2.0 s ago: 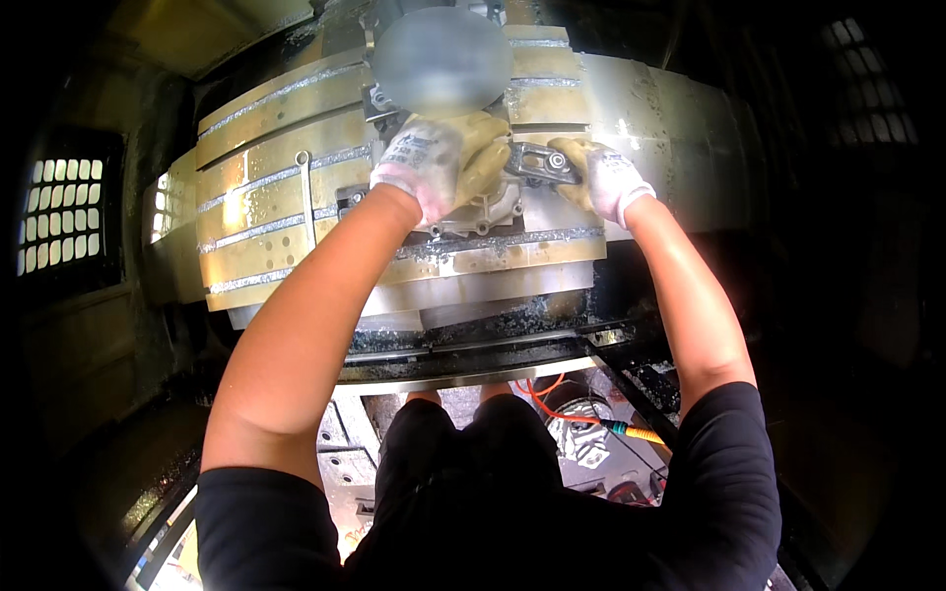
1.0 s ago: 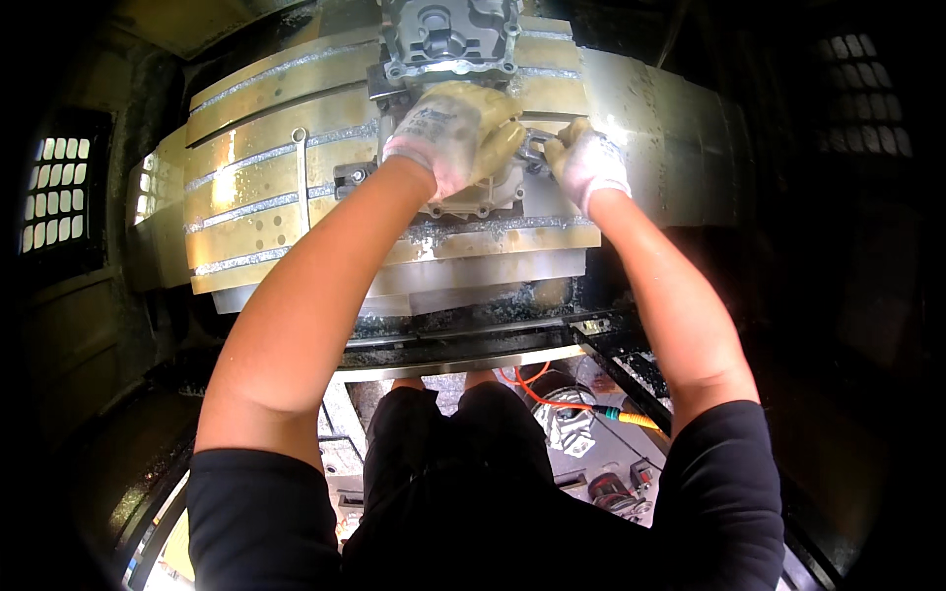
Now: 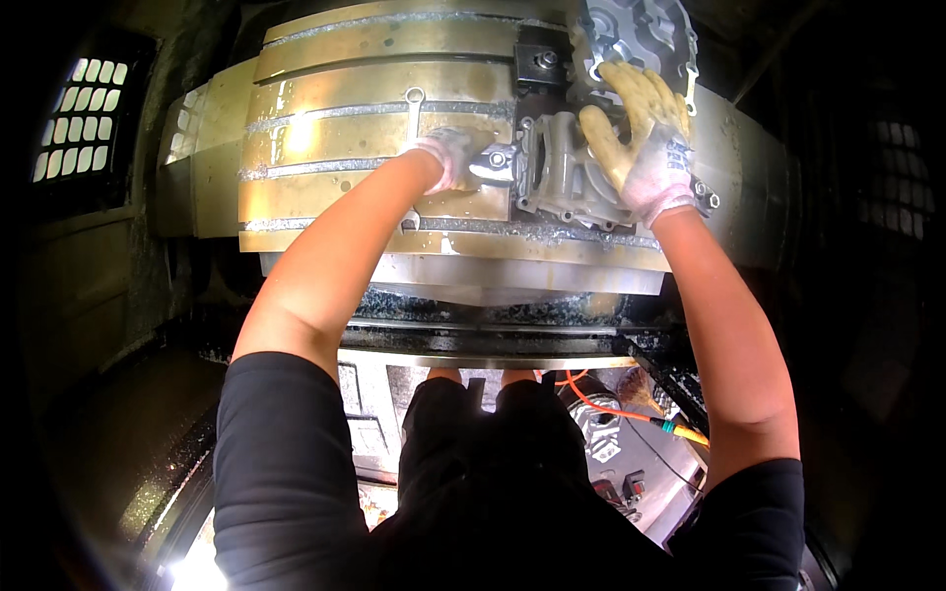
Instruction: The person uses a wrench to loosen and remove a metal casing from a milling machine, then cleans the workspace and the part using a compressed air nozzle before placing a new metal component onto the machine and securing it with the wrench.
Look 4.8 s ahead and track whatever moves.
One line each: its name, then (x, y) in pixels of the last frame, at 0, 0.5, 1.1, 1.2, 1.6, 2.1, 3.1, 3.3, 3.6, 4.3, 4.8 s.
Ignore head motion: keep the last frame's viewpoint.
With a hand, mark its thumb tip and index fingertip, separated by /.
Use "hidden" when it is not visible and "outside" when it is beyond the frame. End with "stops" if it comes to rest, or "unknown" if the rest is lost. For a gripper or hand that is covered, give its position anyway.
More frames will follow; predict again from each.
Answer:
silver combination wrench: (414, 151) (414, 151) (414, 151) (414, 151) (410, 152) (517, 119) (721, 109) (761, 135) (729, 111) (659, 40) (675, 117)
left hand: (478, 180)/(483, 152) (479, 172)/(493, 158) (506, 170)/(501, 162) (501, 168)/(499, 158) (413, 197)/(393, 198) (531, 186)/(518, 202) outside outside outside outside outside
right hand: (590, 115)/(607, 70) (590, 117)/(607, 70) (594, 115)/(609, 69) (591, 114)/(607, 69) (590, 108)/(608, 66) (646, 126)/(652, 91) (710, 124)/(692, 115) (757, 138)/(731, 133) (721, 104)/(730, 127) (639, 52)/(638, 54) (669, 110)/(674, 124)

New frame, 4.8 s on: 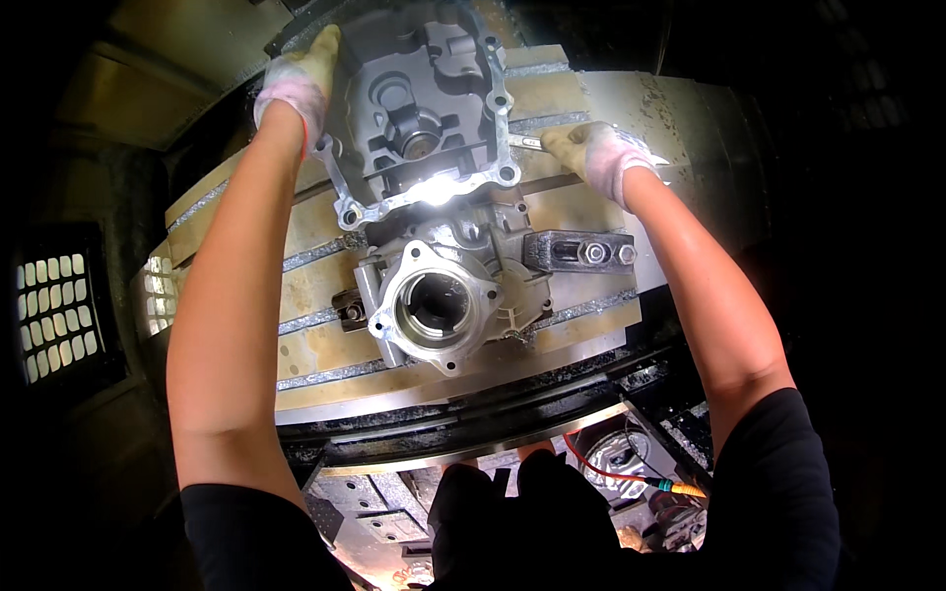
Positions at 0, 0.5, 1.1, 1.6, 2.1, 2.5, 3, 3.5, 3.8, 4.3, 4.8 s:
silver combination wrench: (556, 146) (646, 197) (660, 210) (648, 317) (613, 342) (573, 346) (454, 449) (411, 362) (334, 376) (295, 341) (323, 269)
left hand: (331, 31)/(310, 62) (330, 32)/(306, 61) (342, 19)/(322, 52) (347, 24)/(335, 54) (367, 20)/(359, 49) (337, 30)/(335, 57) (355, 27)/(345, 57) (358, 27)/(349, 57) (358, 31)/(351, 61) (357, 28)/(351, 59) (351, 27)/(344, 57)
right hand: (542, 142)/(567, 148) (643, 195)/(686, 181) (688, 204)/(688, 187) (671, 331)/(675, 369) (639, 380)/(627, 397) (595, 375)/(564, 401) (497, 480)/(496, 495) (461, 389)/(451, 400) (310, 407)/(308, 425) (269, 361)/(266, 380) (338, 288)/(324, 323)

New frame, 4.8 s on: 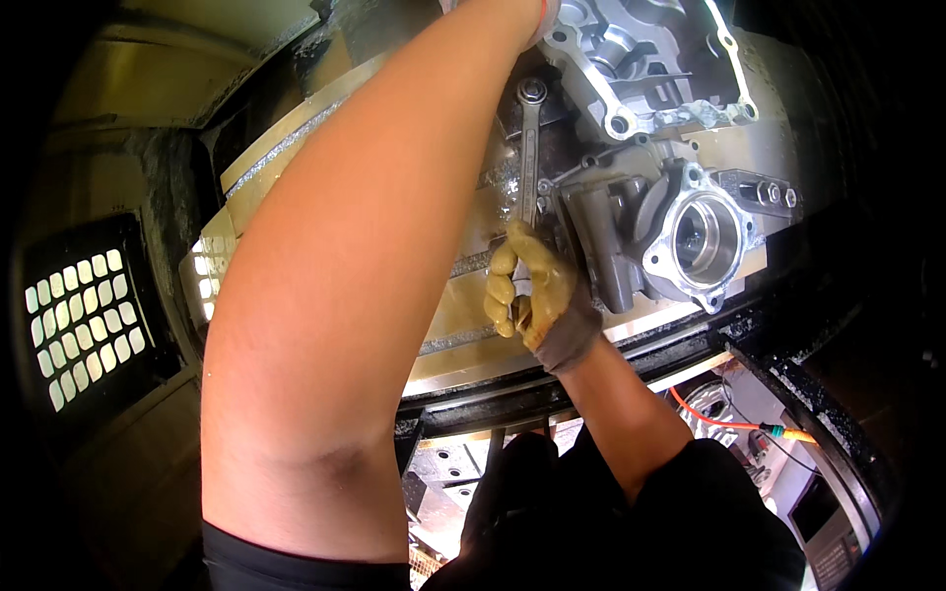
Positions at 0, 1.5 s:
silver combination wrench: (528, 195) (500, 152)
right hand: (522, 224)/(501, 269) (435, 232)/(398, 236)

